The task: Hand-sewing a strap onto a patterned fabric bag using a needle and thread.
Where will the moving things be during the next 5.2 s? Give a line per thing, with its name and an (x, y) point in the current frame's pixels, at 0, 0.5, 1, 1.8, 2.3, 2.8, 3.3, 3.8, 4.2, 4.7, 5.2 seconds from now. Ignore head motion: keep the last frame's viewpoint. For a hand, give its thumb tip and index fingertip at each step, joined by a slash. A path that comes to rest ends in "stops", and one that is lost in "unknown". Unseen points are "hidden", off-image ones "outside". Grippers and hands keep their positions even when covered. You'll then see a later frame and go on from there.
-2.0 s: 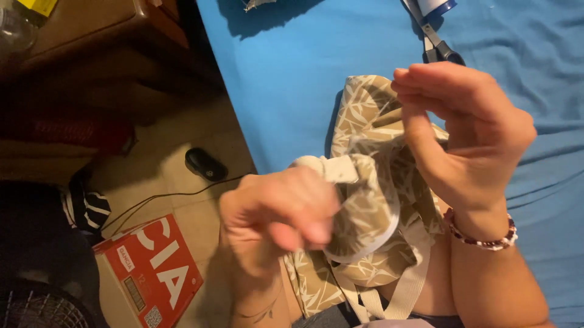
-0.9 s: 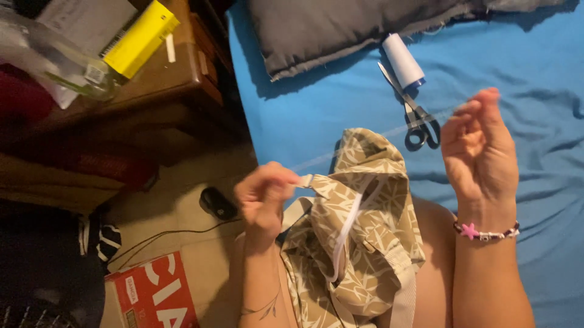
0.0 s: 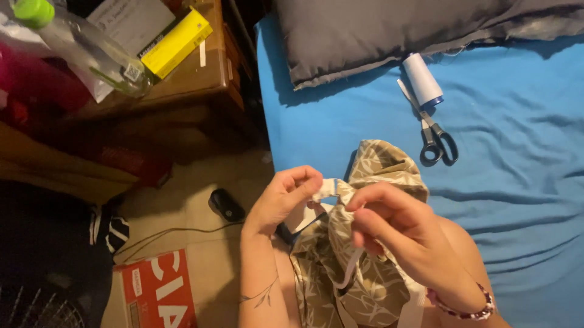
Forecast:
beige leaf-patterned fabric bag with cream strap: (363, 244) (358, 228) (349, 232) (356, 213) (358, 213) (358, 214) (356, 217) (357, 224) stops
sewing needle with white thread: hidden hidden hidden (356, 241) (360, 228) (357, 226) (358, 225) (356, 210) (356, 207) (354, 210) (352, 211)
left hand: (322, 181)/(321, 190) (340, 204)/(341, 197) (338, 198)/(341, 189) (347, 203)/(348, 196) (345, 203)/(346, 196) (345, 204)/(346, 197) (346, 205)/(347, 197) (351, 205)/(351, 196) (352, 202)/(350, 196) (350, 201)/(349, 195) (351, 199)/(353, 191)
right hand: (360, 213)/(351, 213) (365, 198)/(359, 201) (345, 205)/(350, 205) (360, 244)/(361, 239) (362, 240)/(361, 236) (361, 237)/(358, 233) (362, 230)/(383, 230) (378, 215)/(363, 210) (373, 206)/(366, 203) (373, 204)/(365, 210) (367, 200)/(364, 207)

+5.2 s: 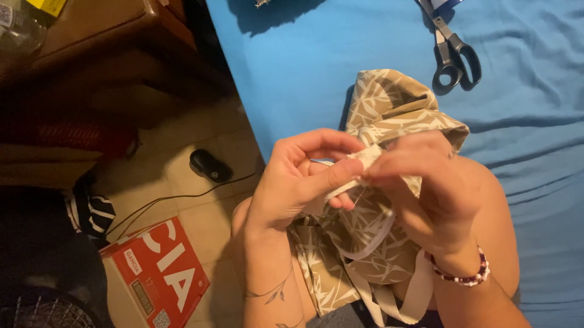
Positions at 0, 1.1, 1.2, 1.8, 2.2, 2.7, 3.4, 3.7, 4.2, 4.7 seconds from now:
beige leaf-patterned fabric bag with cream strap: (370, 202) (387, 193) (375, 199) (381, 205) (382, 205) (381, 204) (380, 210) (384, 203) (380, 201) (379, 200)
left hand: (359, 167)/(360, 153) (373, 187)/(354, 180) (413, 219)/(389, 212) (291, 66)/(277, 63) (257, 83)/(243, 81) unknown
right hand: (381, 166)/(378, 176) (394, 152)/(421, 130) (390, 149)/(420, 136) (387, 155)/(409, 143) (389, 156)/(408, 144) (388, 155)/(407, 143) (380, 159)/(388, 148) (380, 164)/(387, 154) (383, 168)/(388, 155) (381, 160)/(374, 143)

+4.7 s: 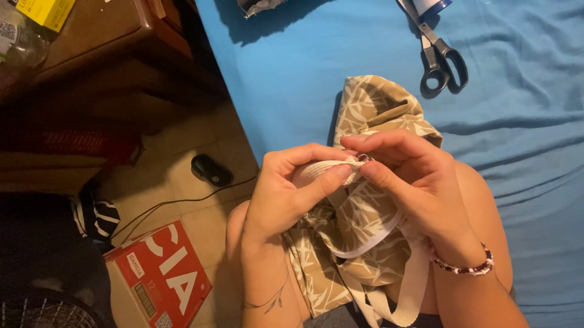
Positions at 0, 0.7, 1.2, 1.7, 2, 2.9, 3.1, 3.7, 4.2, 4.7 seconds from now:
sewing needle with white thread: hidden (374, 174) (389, 182) (365, 191) (364, 184) (362, 180) (350, 186) (352, 177) stops
left hand: (346, 169)/(353, 162) (345, 167)/(344, 164) (353, 171)/(351, 168) (352, 176)/(346, 175) (353, 181)/(347, 179) (351, 191)/(354, 182) (347, 193)/(330, 162) (338, 162)/(335, 158) (345, 170)/(345, 163) (343, 169)/(338, 161)
right hand: (362, 164)/(356, 147) (374, 180)/(370, 155) (413, 203)/(414, 193) (360, 203)/(382, 204) (359, 198)/(379, 201) (361, 185)/(383, 186) (357, 194)/(374, 185) (362, 192)/(372, 184) (357, 187)/(371, 184) (359, 188)/(374, 182)

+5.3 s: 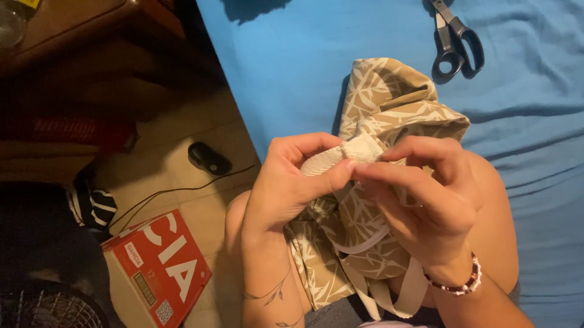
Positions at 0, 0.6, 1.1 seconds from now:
beige leaf-patterned fabric bag with cream strap: (365, 196) (379, 201) (379, 196)
sewing needle with white thread: (355, 169) (371, 144) (378, 118)
right hand: (366, 169)/(368, 166) (543, 102)/(503, 70) (384, 101)/(380, 80)

